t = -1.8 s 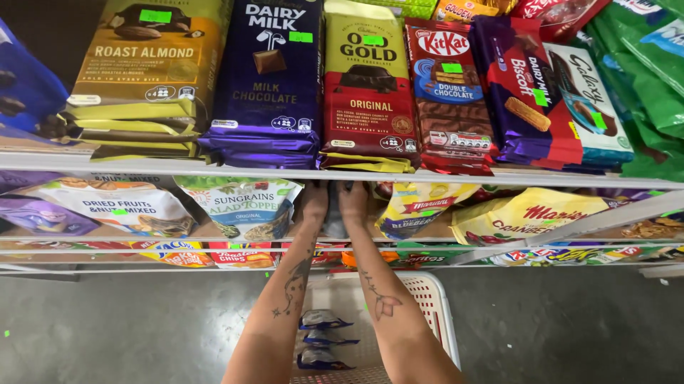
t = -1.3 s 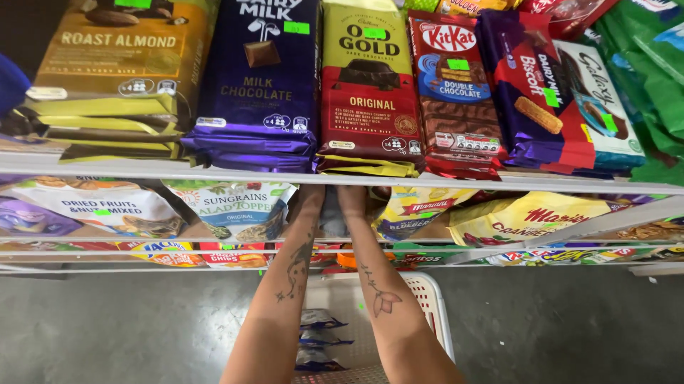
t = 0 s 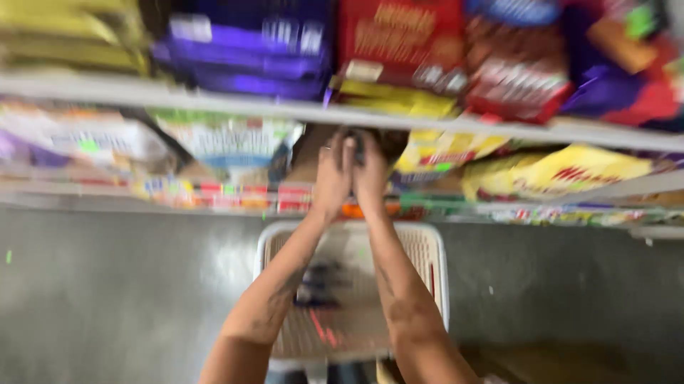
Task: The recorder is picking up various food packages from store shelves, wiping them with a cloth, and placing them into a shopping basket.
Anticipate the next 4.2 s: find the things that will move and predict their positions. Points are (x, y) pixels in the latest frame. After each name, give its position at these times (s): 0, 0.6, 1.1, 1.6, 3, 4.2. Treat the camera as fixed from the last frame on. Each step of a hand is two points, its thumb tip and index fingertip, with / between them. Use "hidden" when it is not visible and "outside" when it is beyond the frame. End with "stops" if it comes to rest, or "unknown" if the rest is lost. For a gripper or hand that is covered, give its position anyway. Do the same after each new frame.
grey cloth: (354, 151) (365, 272) (366, 273) (486, 310) (376, 320) (383, 227)
blue Cluster Bouchées pouch: (323, 284) (324, 279) (333, 273) (401, 359) (339, 291) (383, 261)
left hand: (350, 144)/(344, 129) (304, 288)/(307, 271) (313, 285)/(313, 275) (348, 298)/(369, 255) (290, 200)/(317, 194) (331, 244)/(362, 212)
right hand: (348, 148)/(356, 133) (348, 285)/(343, 270) (363, 284)/(358, 278) (468, 286)/(465, 276) (380, 287)/(383, 262) (339, 264)/(350, 214)

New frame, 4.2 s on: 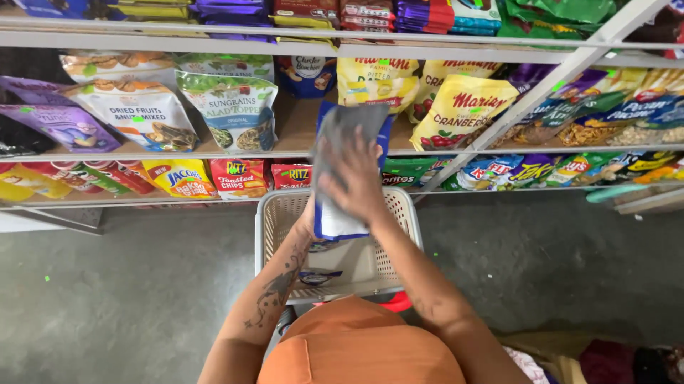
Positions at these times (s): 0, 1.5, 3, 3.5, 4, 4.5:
grey cloth: (347, 149) (351, 173) (357, 205) (337, 157) (332, 152) (328, 152)
blue Cluster Bouchées pouch: (351, 173) (342, 154) (331, 141) (314, 80) (320, 79) (316, 84)
left hand: (317, 175)/(339, 160) (315, 179)/(332, 170) (319, 148)/(318, 143) (309, 96)/(301, 92) (314, 97)/(306, 108) (315, 116)/(291, 107)
right hand: (322, 178)/(325, 142) (314, 208)/(320, 174) (352, 170)/(360, 168) (333, 115)/(343, 115) (327, 107)/(353, 91) (326, 118)/(345, 103)

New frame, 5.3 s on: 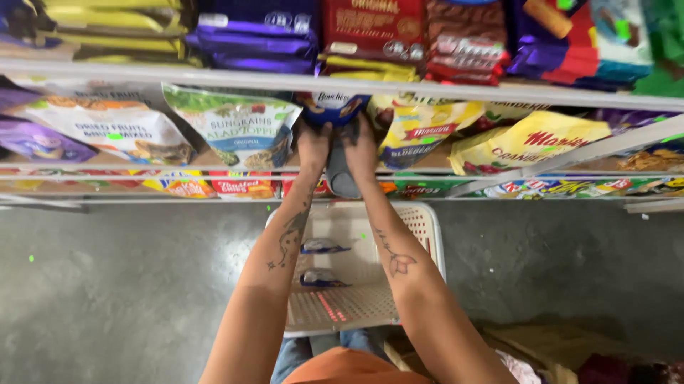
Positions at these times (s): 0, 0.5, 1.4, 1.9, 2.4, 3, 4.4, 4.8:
grey cloth: (341, 173) (354, 261) (409, 281) (453, 245) (384, 279) (376, 275) (376, 291) (346, 276)
blue Cluster Bouchées pouch: (332, 107) (335, 121) (343, 161) stops
blue Cluster Bouchées pouch: (324, 246) (329, 255) (353, 249) (357, 206) (363, 183) (350, 181) (344, 184) (317, 201)
left hand: (331, 123)/(304, 108) (316, 253)/(318, 235) (333, 290)/(331, 238) (331, 248)/(358, 241) (340, 232)/(367, 228) (327, 233)/(354, 220) (336, 249)/(311, 210) (330, 247)/(351, 230)
right hand: (343, 129)/(360, 108) (349, 250)/(345, 238) (397, 262)/(399, 254) (452, 216)/(474, 184) (376, 257)/(395, 225) (372, 258)/(400, 228) (378, 260)/(378, 252) (330, 255)/(331, 219)

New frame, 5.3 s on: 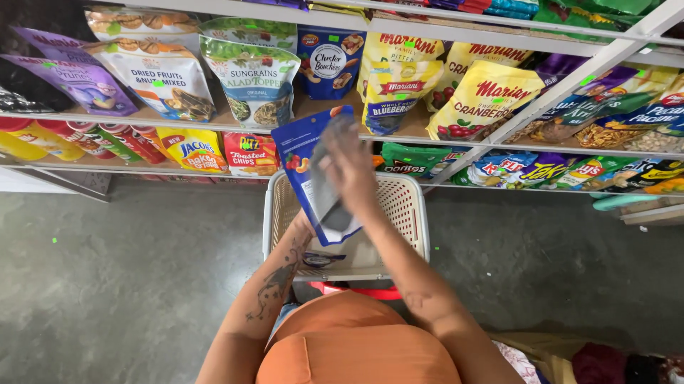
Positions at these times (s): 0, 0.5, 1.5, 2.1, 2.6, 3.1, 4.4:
grey cloth: (333, 176) (347, 171) (365, 187) (351, 140) (343, 127) (344, 117) (342, 253)
blue Cluster Bouchées pouch: (318, 174) (320, 171) (338, 149) (333, 90) (333, 81) (332, 77) hidden
left hand: (328, 182)/(346, 174) (323, 174)/(346, 170) (325, 165)/(306, 152) (328, 100)/(308, 91) (332, 104)/(297, 93) (331, 96)/(297, 85) (308, 259)/(309, 246)
right hand: (322, 162)/(326, 132) (342, 149)/(350, 121) (360, 172)/(371, 163) (352, 114)/(369, 106) (342, 111)/(361, 102) (339, 104)/(361, 100) (334, 261)/(334, 244)

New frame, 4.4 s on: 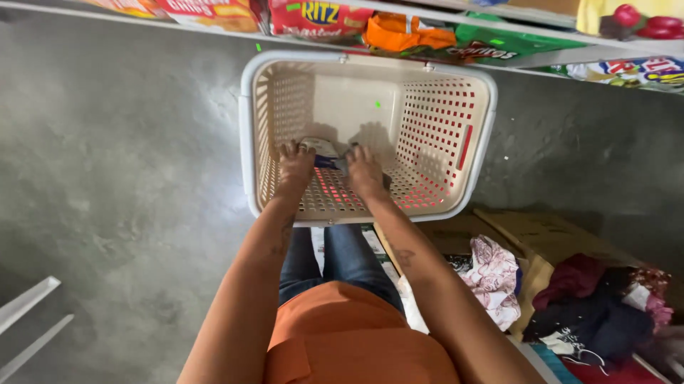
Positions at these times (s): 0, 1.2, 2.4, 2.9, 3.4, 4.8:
grey cloth: (358, 167) (468, 212) (334, 229) (441, 192) (459, 229) (392, 261)
blue Cluster Bouchées pouch: (325, 157) (388, 92) (375, 75) (410, 45) (425, 93) (462, 62)
left hand: (312, 166)/(313, 147) (332, 229)/(353, 159) (259, 145)/(323, 132) (315, 142)/(365, 107) (349, 140)/(327, 68) (385, 156)/(379, 74)
right hand: (346, 176)/(348, 154) (529, 118)/(515, 79) (305, 264)/(346, 231) (373, 222)/(379, 217) (488, 176)/(489, 158) (452, 200)/(497, 146)

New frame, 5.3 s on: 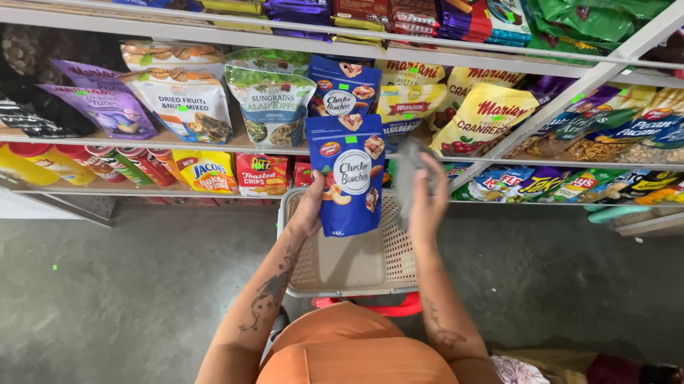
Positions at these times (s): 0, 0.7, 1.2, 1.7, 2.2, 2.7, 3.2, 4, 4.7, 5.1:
grey cloth: (408, 179) (358, 153) (387, 162) (403, 204) (375, 158) (368, 143) (374, 128) (357, 147) stops
blue Cluster Bouchées pouch: (347, 174) (352, 180) (351, 172) (371, 174) (359, 115) (343, 122) (339, 117) (345, 115) (349, 110) (346, 115)
left hand: (318, 170)/(346, 171) (328, 178)/(347, 173) (323, 167)/(350, 168) (344, 175)/(330, 176) (340, 118)/(317, 103) (337, 137)/(302, 119) (335, 135)/(300, 122) (344, 139)/(307, 122) (345, 135)/(310, 112) (337, 140)/(307, 122)
right hand: (421, 171)/(421, 157) (343, 176)/(356, 145) (374, 161)/(391, 137) (394, 179)/(398, 168) (380, 132)/(386, 128) (370, 124)/(379, 119) (357, 133)/(373, 113) (345, 144)/(363, 129) (344, 150)/(363, 125) (344, 152)/(360, 130)

